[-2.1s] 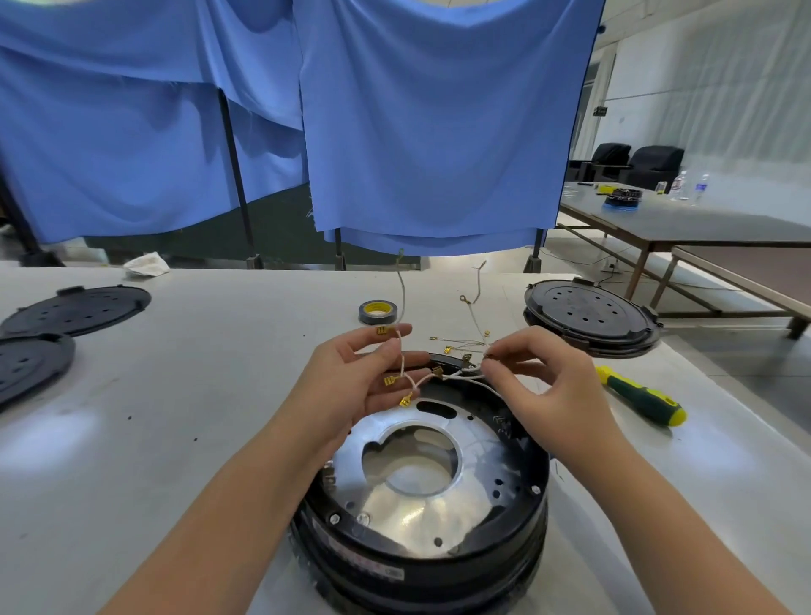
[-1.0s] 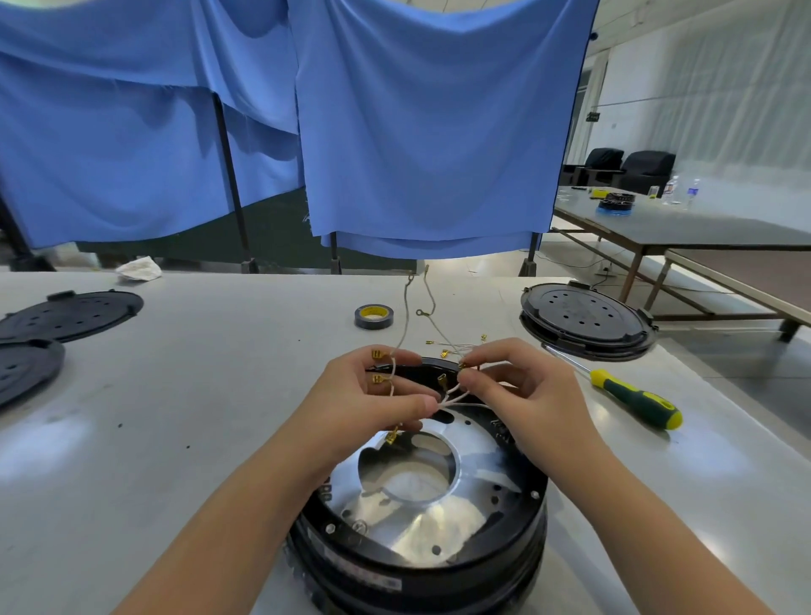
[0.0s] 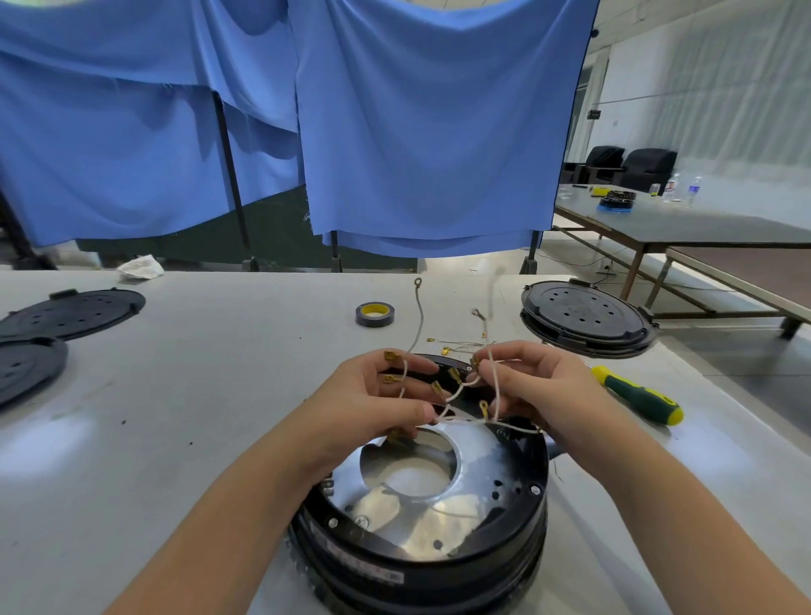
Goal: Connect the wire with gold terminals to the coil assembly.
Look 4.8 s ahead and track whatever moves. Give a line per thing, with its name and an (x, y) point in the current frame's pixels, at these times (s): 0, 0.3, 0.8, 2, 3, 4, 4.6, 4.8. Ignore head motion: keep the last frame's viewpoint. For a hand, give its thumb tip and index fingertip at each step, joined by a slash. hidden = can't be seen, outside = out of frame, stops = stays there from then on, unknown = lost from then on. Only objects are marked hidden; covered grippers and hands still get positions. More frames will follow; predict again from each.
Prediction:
white wire with gold terminals: (403, 387) (404, 391) (393, 396) (391, 398) (364, 471) (371, 468) (363, 470) (362, 470)
white wire with gold terminals: (488, 387) (491, 391) (498, 362) (576, 421) stops
left hand: (434, 421)/(436, 374) (437, 422)/(435, 386) (409, 359)/(425, 371) (410, 338)/(439, 328) (328, 359)/(354, 343) (326, 363)/(363, 349) stops
right hand: (479, 372)/(473, 364) (469, 380)/(462, 371) (529, 340)/(526, 326) (391, 372)/(388, 366) (348, 425)/(355, 440) (357, 428)/(360, 437) (345, 427)/(350, 437) (344, 426)/(351, 439)

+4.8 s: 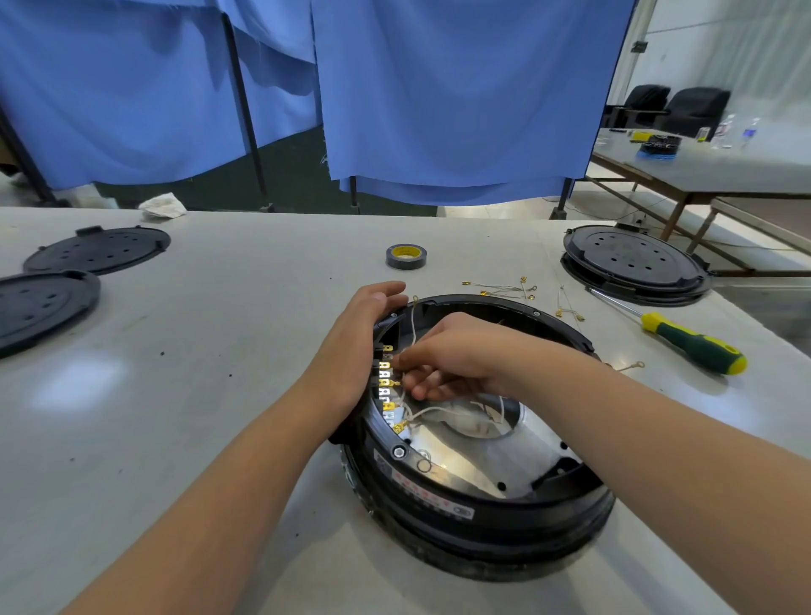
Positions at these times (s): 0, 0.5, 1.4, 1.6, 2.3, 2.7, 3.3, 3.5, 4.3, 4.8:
left hand: (372, 295)/(409, 283) (372, 298)/(417, 294) (376, 297)/(421, 294) (377, 297)/(423, 296) (380, 298)/(423, 292) (379, 298)/(420, 292) (376, 299)/(418, 292) (375, 300)/(416, 293) (373, 301)/(419, 300) (373, 304)/(417, 301)
right hand: (386, 362)/(394, 376) (397, 388)/(413, 393) (403, 382)/(403, 396) (400, 384)/(400, 395) (399, 382)/(399, 389) (397, 381)/(394, 391) (399, 387)/(408, 393) (393, 383)/(407, 399) (389, 404)/(408, 416) (399, 401)/(408, 403)

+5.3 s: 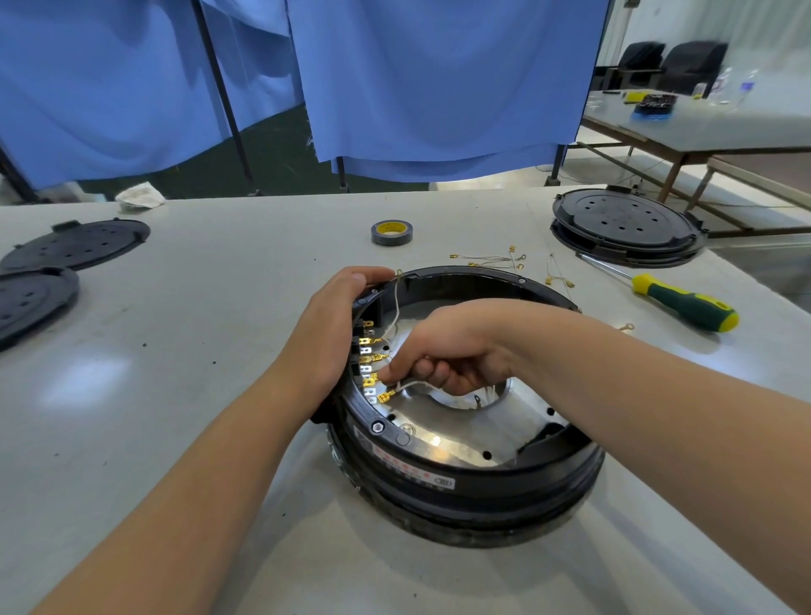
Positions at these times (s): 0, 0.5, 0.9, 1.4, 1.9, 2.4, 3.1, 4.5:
right hand: (380, 379)/(394, 382) (375, 380)/(388, 388) (374, 378)/(388, 389) (380, 395)/(398, 411) (388, 393)/(403, 407) (391, 396)/(409, 397) (371, 397)/(372, 383) (378, 396)/(386, 396)

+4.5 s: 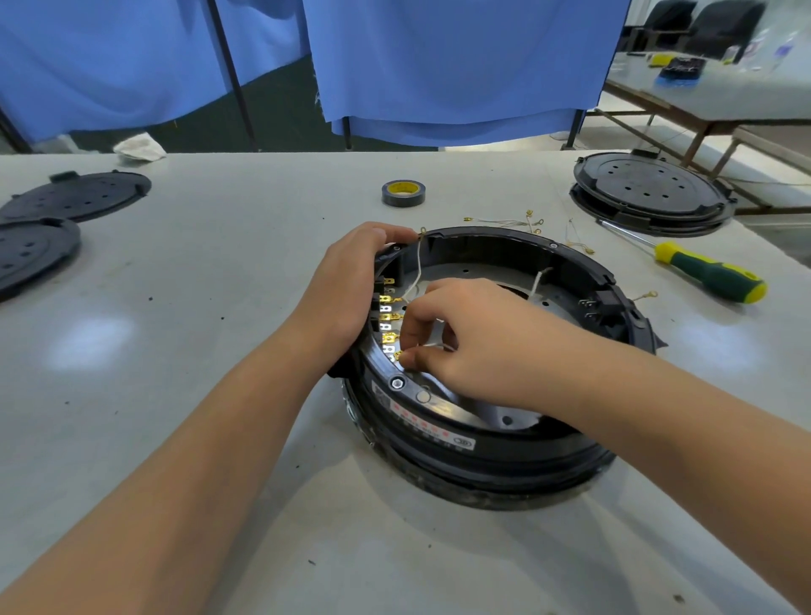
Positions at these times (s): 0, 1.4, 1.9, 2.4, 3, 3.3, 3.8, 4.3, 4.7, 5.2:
white wire with gold terminals: (402, 340) (394, 327) (396, 327) (393, 321) (399, 340) (408, 342) (408, 335) (409, 344) (410, 342) (415, 349)
right hand: (393, 354)/(401, 355) (386, 344)/(396, 349) (381, 345)/(394, 346) (380, 340)/(395, 345) (386, 360)/(389, 361) (410, 320)/(417, 337) (406, 316)/(415, 335) (394, 322)/(397, 328) (392, 320)/(402, 330) (583, 191)/(583, 202)

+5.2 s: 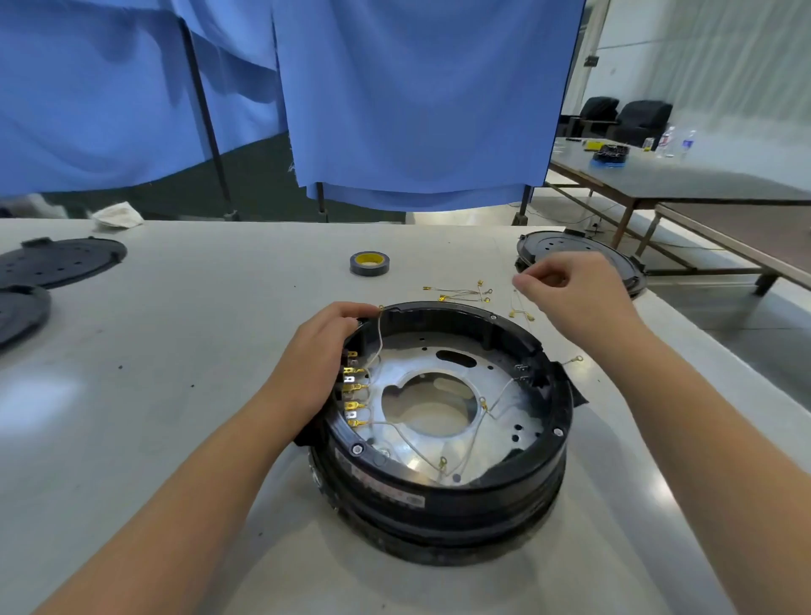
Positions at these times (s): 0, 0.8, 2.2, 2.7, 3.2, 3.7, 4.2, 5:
white wire with gold terminals: (570, 361) (542, 343) (409, 308) (398, 312) (400, 304) (405, 321) (409, 325) (472, 302)
left hand: (346, 321)/(382, 308) (346, 321)/(383, 310) (395, 317)/(391, 296) (390, 326)/(387, 311) (408, 342)/(398, 326) (418, 361)/(407, 333) (381, 325)/(406, 341) (326, 301)/(353, 309)
right hand: (513, 275)/(514, 284) (531, 354)/(516, 346) (397, 325)/(392, 334) (407, 302)/(399, 318) (406, 324)/(406, 320) (405, 328)/(403, 333) (403, 322)/(408, 333) (458, 309)/(458, 305)

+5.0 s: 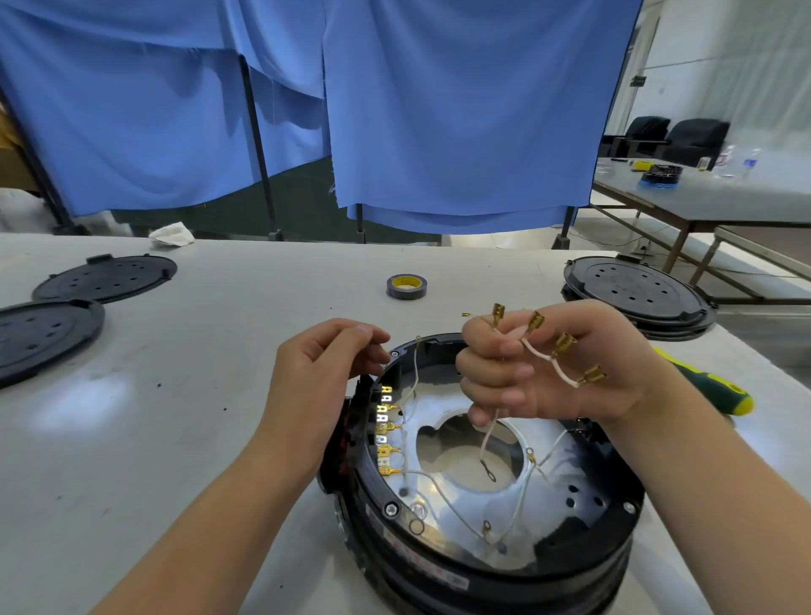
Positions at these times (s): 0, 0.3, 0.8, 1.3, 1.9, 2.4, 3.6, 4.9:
white wire with gold terminals: (526, 345) (478, 361) (431, 403) (414, 405) (410, 414) (408, 419) (404, 431) (405, 430)
left hand: (362, 330)/(390, 341) (349, 326)/(376, 310) (376, 330)/(396, 305) (376, 335)/(396, 308) (378, 335)/(398, 306) (381, 335)/(400, 304) (377, 340)/(406, 316) (379, 339)/(408, 317)
right hand: (507, 349)/(509, 346) (451, 352)/(469, 370) (412, 387)/(426, 414) (404, 391)/(417, 413) (404, 398)/(412, 419) (389, 396)/(408, 421) (383, 419)/(391, 421) (392, 412)/(399, 416)

